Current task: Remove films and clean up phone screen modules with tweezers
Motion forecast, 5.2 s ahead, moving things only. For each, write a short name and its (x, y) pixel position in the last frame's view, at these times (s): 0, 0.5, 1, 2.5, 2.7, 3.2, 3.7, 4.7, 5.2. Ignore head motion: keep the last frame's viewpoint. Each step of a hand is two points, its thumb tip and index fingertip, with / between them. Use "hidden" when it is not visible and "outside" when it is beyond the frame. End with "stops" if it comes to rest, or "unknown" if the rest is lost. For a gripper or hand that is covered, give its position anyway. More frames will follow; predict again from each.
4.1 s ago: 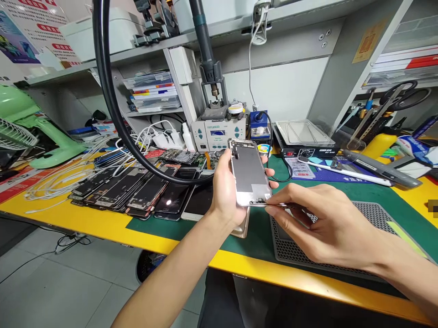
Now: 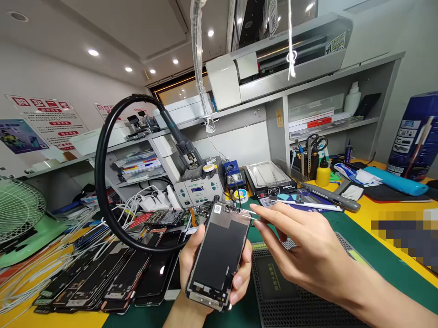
phone screen module: (219, 255) (220, 255) (222, 257) (225, 261) (225, 260) (225, 260) (232, 265) (238, 266) (240, 268)
metal tweezers: (264, 222) (270, 228) (271, 228) (272, 227) (271, 228) (270, 225) (265, 223) (268, 228) (271, 231)
left hand: (202, 221)/(247, 260) (203, 224)/(247, 262) (204, 225)/(251, 261) (205, 227)/(253, 264) (206, 226)/(255, 262) (206, 227)/(254, 260) (216, 233)/(264, 262) (227, 239)/(264, 264) (225, 239)/(267, 268)
right hand: (263, 225)/(250, 211) (267, 224)/(251, 215) (267, 224)/(252, 214) (272, 225)/(251, 214) (271, 225)/(250, 214) (268, 222)/(250, 213) (265, 225)/(249, 210) (266, 227)/(249, 214) (269, 229)/(250, 218)

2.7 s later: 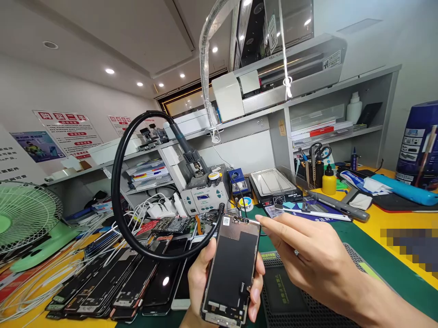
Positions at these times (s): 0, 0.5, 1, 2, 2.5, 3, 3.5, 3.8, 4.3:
phone screen module: (232, 268) (232, 267) (239, 273) (245, 274) (247, 277) (247, 277) (245, 271) (240, 266) (225, 260)
left hand: (213, 234)/(261, 270) (214, 234)/(261, 268) (223, 240)/(270, 271) (234, 247)/(271, 273) (232, 246)/(273, 277) (232, 244)/(278, 277) (235, 244)/(272, 259) (227, 235)/(266, 254) (211, 225)/(251, 253)
right hand: (276, 233)/(256, 222) (273, 230)/(256, 222) (270, 233)/(255, 218) (271, 235)/(255, 222) (274, 237)/(256, 226) (277, 237)/(258, 230) (274, 232)/(255, 223) (272, 229)/(254, 217) (267, 233)/(259, 230)

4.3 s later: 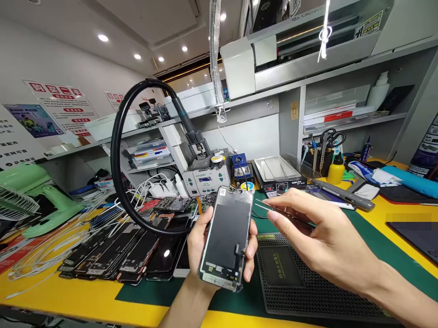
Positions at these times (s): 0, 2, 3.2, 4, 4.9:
phone screen module: (227, 237) (229, 220) (228, 224) (230, 219) (231, 223)
metal tweezers: (282, 211) (297, 231) hidden hidden hidden
left hand: (214, 204)/(254, 232) (238, 242)/(222, 192) (240, 252)/(224, 195) (208, 218)/(214, 193) (193, 210)/(218, 202)
right hand: (274, 214)/(265, 211) (281, 236)/(272, 238) (287, 245)/(269, 240) (276, 247)/(252, 239) (265, 244)/(245, 245)

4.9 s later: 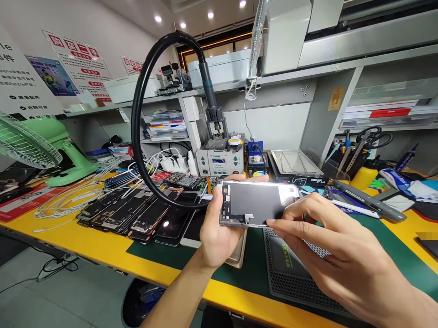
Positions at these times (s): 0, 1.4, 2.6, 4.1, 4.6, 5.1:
phone screen module: (259, 204) (259, 205) (258, 206) (253, 195) (254, 198) (254, 201)
left hand: (217, 184)/(245, 180) (206, 184)/(247, 182) (202, 186)/(248, 182) (243, 198)/(244, 188) unknown

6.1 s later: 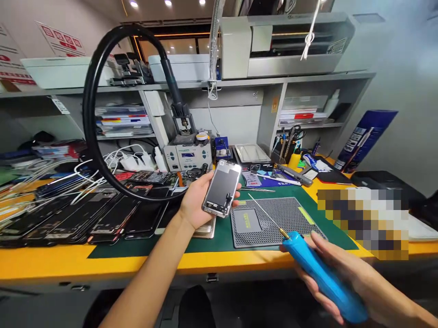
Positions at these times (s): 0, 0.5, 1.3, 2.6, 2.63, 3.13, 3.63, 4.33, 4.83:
phone screen module: (222, 189) (218, 185) (218, 187) (213, 183) (213, 183) (212, 182) (211, 181) (211, 182) (223, 194)
blue electric glue remover: (322, 276) (306, 264) (284, 248) (282, 249) (282, 248) (287, 248) (288, 248) (283, 248) (300, 259)
left hand: (217, 174)/(236, 175) (211, 170)/(232, 171) (212, 171)/(232, 172) (202, 170)/(221, 165) (202, 170)/(221, 165) (198, 169)/(219, 164) (199, 168)/(219, 163) (199, 169)/(219, 163) (221, 179)/(232, 182)

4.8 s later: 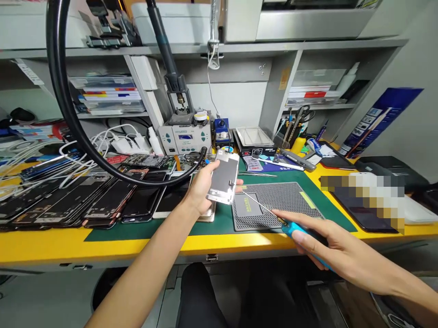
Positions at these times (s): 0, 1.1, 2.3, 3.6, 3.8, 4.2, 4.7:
phone screen module: (224, 178) (252, 204) stops
blue electric glue remover: (305, 241) (324, 292) (306, 288) hidden hidden hidden (340, 309)
left hand: (222, 162)/(233, 165) (284, 213)/(288, 214) unknown
right hand: (295, 232)/(279, 211) (316, 277)/(288, 241) (294, 293)/(282, 246) unknown

